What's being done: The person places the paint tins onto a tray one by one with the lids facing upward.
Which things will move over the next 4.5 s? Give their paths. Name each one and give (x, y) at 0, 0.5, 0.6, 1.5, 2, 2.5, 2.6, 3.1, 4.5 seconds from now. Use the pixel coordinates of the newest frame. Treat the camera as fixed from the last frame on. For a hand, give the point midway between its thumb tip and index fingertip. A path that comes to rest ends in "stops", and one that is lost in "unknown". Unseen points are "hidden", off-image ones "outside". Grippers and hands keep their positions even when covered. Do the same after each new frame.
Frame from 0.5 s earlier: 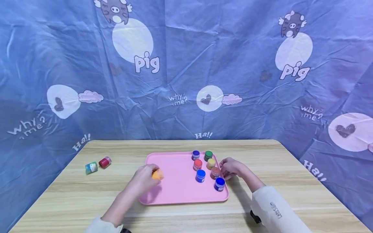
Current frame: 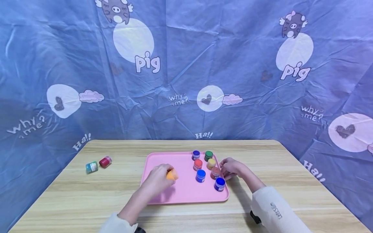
orange paint tin: (172, 175) (183, 176) (184, 177) (202, 184) (204, 187) (202, 189) stops
left hand: (176, 179) (186, 180) (188, 180) (206, 188) (209, 193) (207, 192) (207, 193) (207, 194) (144, 152)

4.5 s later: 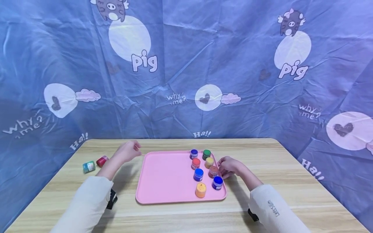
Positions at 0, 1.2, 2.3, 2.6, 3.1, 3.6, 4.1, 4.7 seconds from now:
dark red paint tin: (103, 161) (106, 160) (112, 156) (114, 155) (121, 154) (133, 152) (145, 150) (154, 151)
left hand: (142, 153) (104, 163) (114, 160) (116, 160) (122, 157) (134, 153) (148, 151) (158, 153)

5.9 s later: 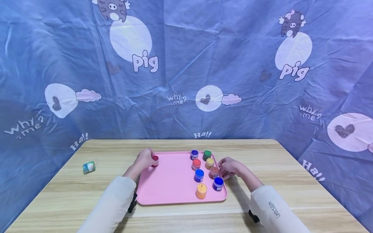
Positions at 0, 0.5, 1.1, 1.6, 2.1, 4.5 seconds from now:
light green paint tin: (89, 167) (89, 167) (89, 167) (89, 168) (89, 169) (96, 168)
left hand: (157, 162) (157, 164) (135, 159) (111, 161) (91, 169) (97, 171)

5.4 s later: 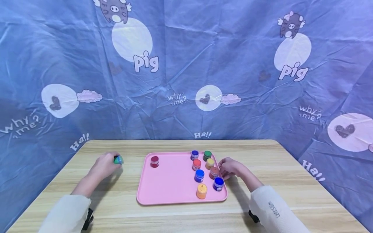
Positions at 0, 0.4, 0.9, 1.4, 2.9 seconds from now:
light green paint tin: (118, 160) (127, 158) (138, 158) (148, 160) hidden
left hand: (121, 163) (131, 161) (141, 160) (152, 163) unknown

